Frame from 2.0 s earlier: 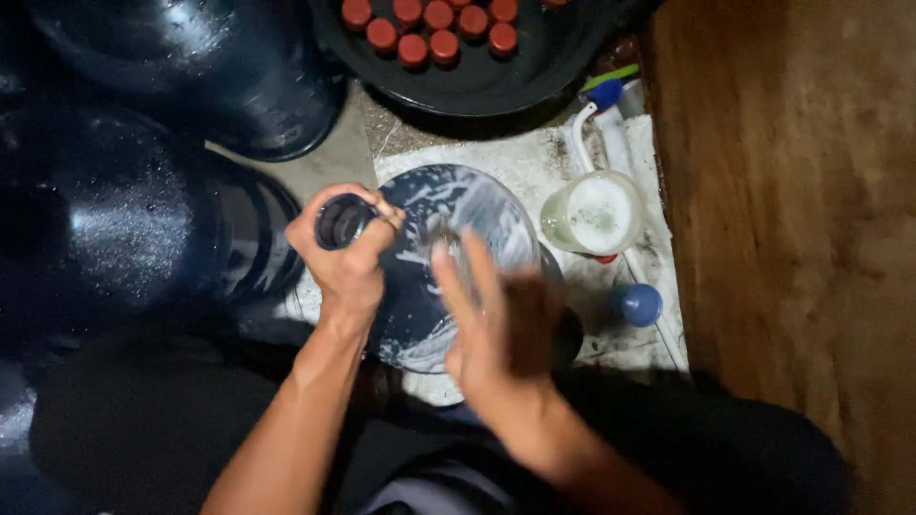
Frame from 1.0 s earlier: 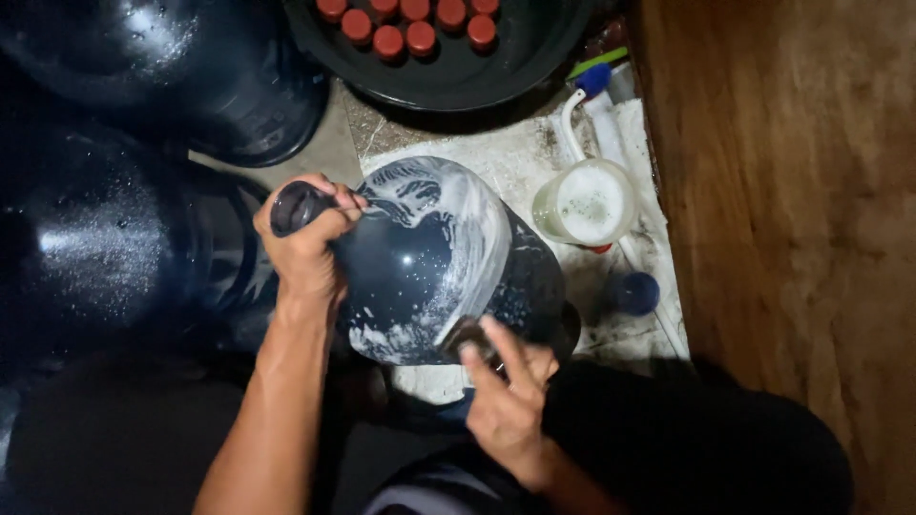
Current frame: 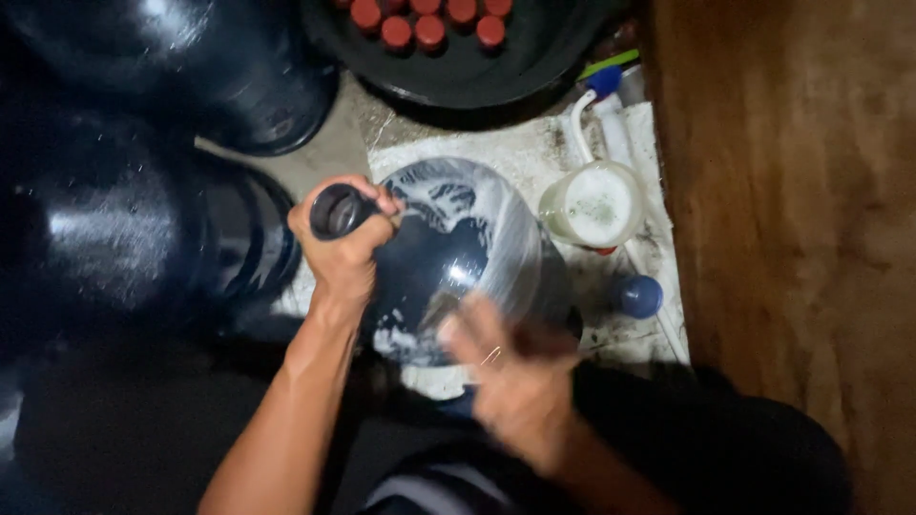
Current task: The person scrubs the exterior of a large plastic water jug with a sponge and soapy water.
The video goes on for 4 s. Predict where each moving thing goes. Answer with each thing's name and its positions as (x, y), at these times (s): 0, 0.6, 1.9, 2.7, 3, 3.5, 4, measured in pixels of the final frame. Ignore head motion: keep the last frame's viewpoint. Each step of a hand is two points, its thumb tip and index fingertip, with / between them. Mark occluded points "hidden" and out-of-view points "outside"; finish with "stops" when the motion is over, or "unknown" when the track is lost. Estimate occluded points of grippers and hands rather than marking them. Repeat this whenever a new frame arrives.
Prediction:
large soapy blue water jug: (451, 262) (431, 270) (461, 294) (443, 254) (447, 266) (450, 260) (429, 280)
dark scrubbing sponge: (449, 315) (488, 206) (543, 240) (459, 274) (452, 232) (480, 284) (495, 298)
left hand: (391, 219)/(379, 206) (396, 217)/(375, 213) (473, 290)/(442, 273) (434, 269)/(394, 233) (462, 276)/(413, 226) (435, 262)/(402, 243) (386, 232)/(348, 225)
right hand: (476, 343)/(450, 327) (509, 268)/(485, 216) (526, 284)/(533, 243) (470, 326)/(465, 269) (499, 285)/(475, 221) (497, 320)/(499, 276) (527, 331)/(490, 291)

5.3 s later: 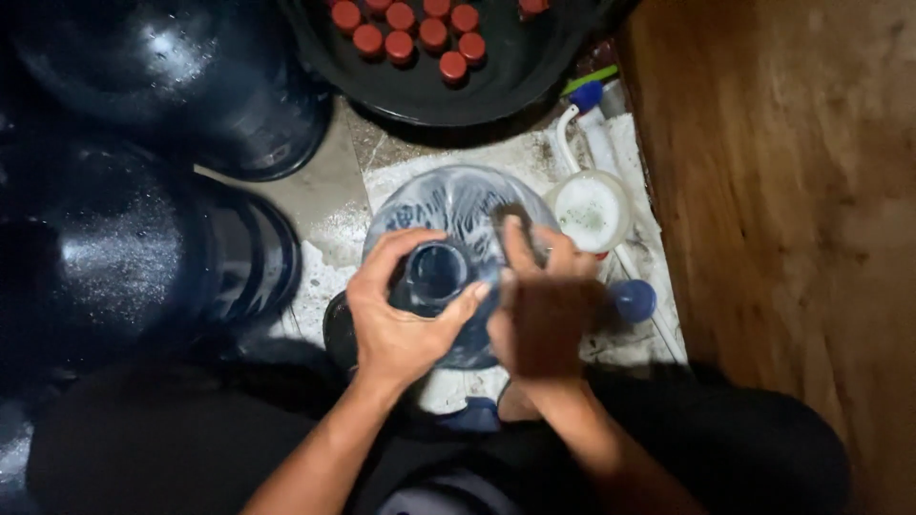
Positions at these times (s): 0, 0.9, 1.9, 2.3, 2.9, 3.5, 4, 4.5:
large soapy blue water jug: (458, 265) (438, 260) (418, 263) (421, 271) (430, 277) (430, 282) (416, 280) (423, 275)
dark scrubbing sponge: (512, 226) (492, 233) (471, 319) (441, 316) (539, 258) (517, 258) (503, 306) (441, 363)
left hand: (477, 274)/(442, 237) (454, 277)/(429, 270) (356, 257)/(346, 231) (401, 275)/(381, 247) (419, 286)/(401, 258) (401, 230)/(373, 231) (339, 239)/(327, 234) (336, 224)/(320, 220)
right hand: (508, 280)/(511, 224) (503, 297)/(499, 224) (495, 337)/(486, 304) (482, 333)/(441, 298) (538, 276)/(553, 243) (510, 298)/(506, 256) (510, 332)/(516, 300) (469, 392)/(447, 363)

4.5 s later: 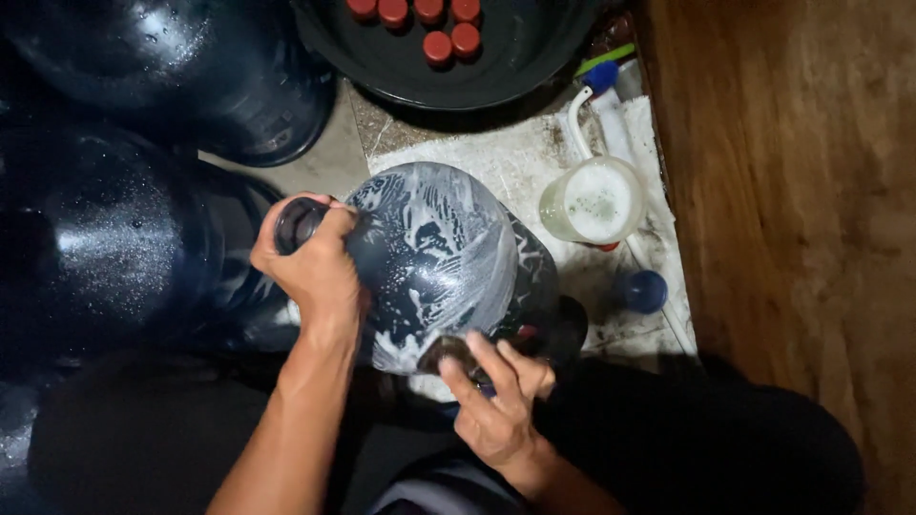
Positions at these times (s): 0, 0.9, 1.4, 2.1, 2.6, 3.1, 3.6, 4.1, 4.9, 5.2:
large soapy blue water jug: (434, 266) (434, 262) (429, 254) (440, 259) (442, 261) (448, 273) (450, 266) (444, 246) (441, 245) (428, 240)
dark scrubbing sponge: (451, 356) (431, 353) (516, 283) (445, 316) (509, 224) (432, 227) (511, 296) (523, 239) (558, 245) (537, 261)
left hand: (345, 212)/(329, 208) (338, 209)/(319, 202) (333, 205)/(315, 202) (396, 223)/(372, 228) (423, 232)/(390, 243) (450, 252)/(407, 230) (429, 244)/(393, 243) (455, 252)/(454, 255) (435, 256)/(434, 265) (398, 247)/(396, 248)
right hand: (479, 386)/(457, 356) (457, 373)/(433, 354) (505, 324)/(528, 286) (470, 336)/(447, 324) (498, 279)/(499, 223) (489, 260)/(442, 216) (502, 329)/(504, 283) (519, 278)/(522, 227) (535, 283)/(556, 244) (528, 298)/(532, 264)

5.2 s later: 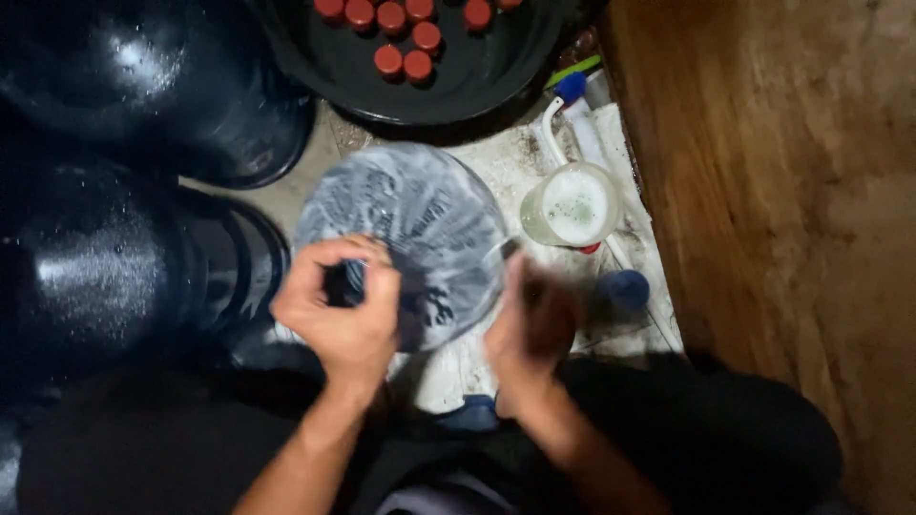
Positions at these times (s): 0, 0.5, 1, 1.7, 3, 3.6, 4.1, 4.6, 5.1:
large soapy blue water jug: (401, 248) (367, 252) (392, 255) (413, 272) (422, 281) (414, 284) (422, 281) (411, 278) (408, 273)
dark scrubbing sponge: (514, 263) (558, 208) (555, 217) (478, 254) (520, 277) (478, 286) (485, 305) (502, 298) (511, 300)
left hand: (372, 256)/(369, 257) (253, 248)/(219, 257) (265, 287)/(238, 259) (298, 301)/(272, 272) (314, 312)/(293, 281) (304, 307)/(266, 273) (305, 295)/(285, 269) (287, 292)/(264, 267) (275, 283)/(252, 262)
right hand: (508, 299)/(509, 266) (568, 218)/(571, 199) (552, 233)/(559, 206) (499, 276)/(493, 237) (521, 299)/(524, 265) (482, 315)/(495, 273) (484, 332)/(499, 292) (495, 324)/(514, 291) (501, 321)/(521, 286)

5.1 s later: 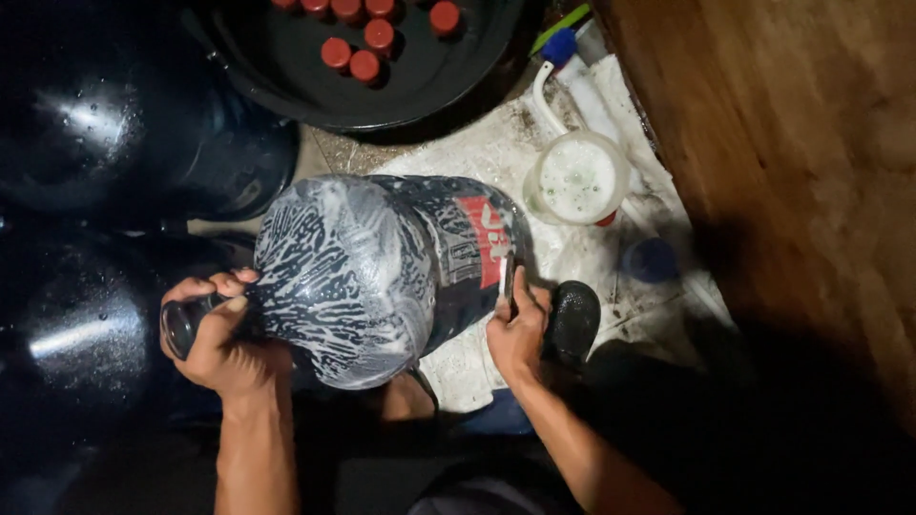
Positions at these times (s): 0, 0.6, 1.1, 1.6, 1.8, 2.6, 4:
large soapy blue water jug: (375, 276) (365, 267) (369, 287) (358, 285) (368, 274) (383, 282) (375, 256)
dark scrubbing sponge: (507, 283) (458, 303) (584, 170) (523, 195) (459, 252) (471, 244) (464, 225)
left hand: (235, 308)/(209, 290) (228, 304)/(201, 288) (244, 313)/(216, 292) (229, 293)/(179, 300) (240, 309)/(194, 304) (277, 323)/(222, 303) (291, 196)/(254, 164)
right hand: (500, 306)/(515, 268) (473, 333)/(468, 288) (584, 211)/(590, 162) (517, 215)/(519, 185) (472, 283)/(474, 243) (483, 277)/(482, 236) (481, 263)/(469, 221)

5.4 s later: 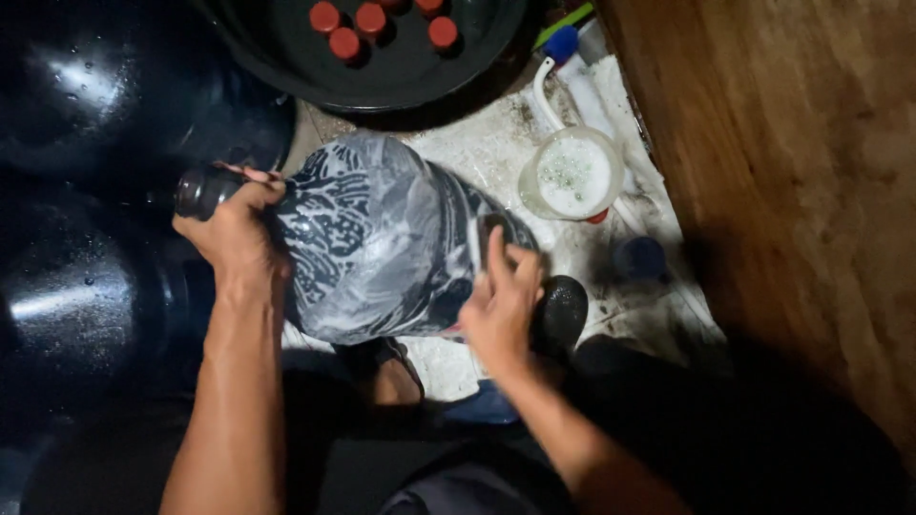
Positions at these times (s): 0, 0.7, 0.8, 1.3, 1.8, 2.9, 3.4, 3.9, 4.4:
large soapy blue water jug: (384, 246) (397, 258) (387, 257) (392, 254) (382, 257) (397, 258) stops
dark scrubbing sponge: (485, 243) (457, 187) (493, 230) (509, 238) (478, 283) (478, 205) (457, 308) (479, 288) (490, 232)
left hand: (287, 186)/(248, 173) (310, 210)/(267, 188) (295, 208)/(254, 189) (289, 225)/(260, 187) (287, 152)/(256, 150) (328, 198)/(290, 172) (304, 192)/(279, 169) (311, 198)/(275, 171) (317, 207)/(280, 176)
right hand: (482, 284)/(494, 239) (472, 205)/(471, 191) (483, 252)/(484, 215) (514, 260)/(516, 225) (489, 324)/(471, 278) (469, 228)/(482, 197) (455, 332)/(462, 287) (483, 309)/(480, 271) (489, 273)/(486, 234)

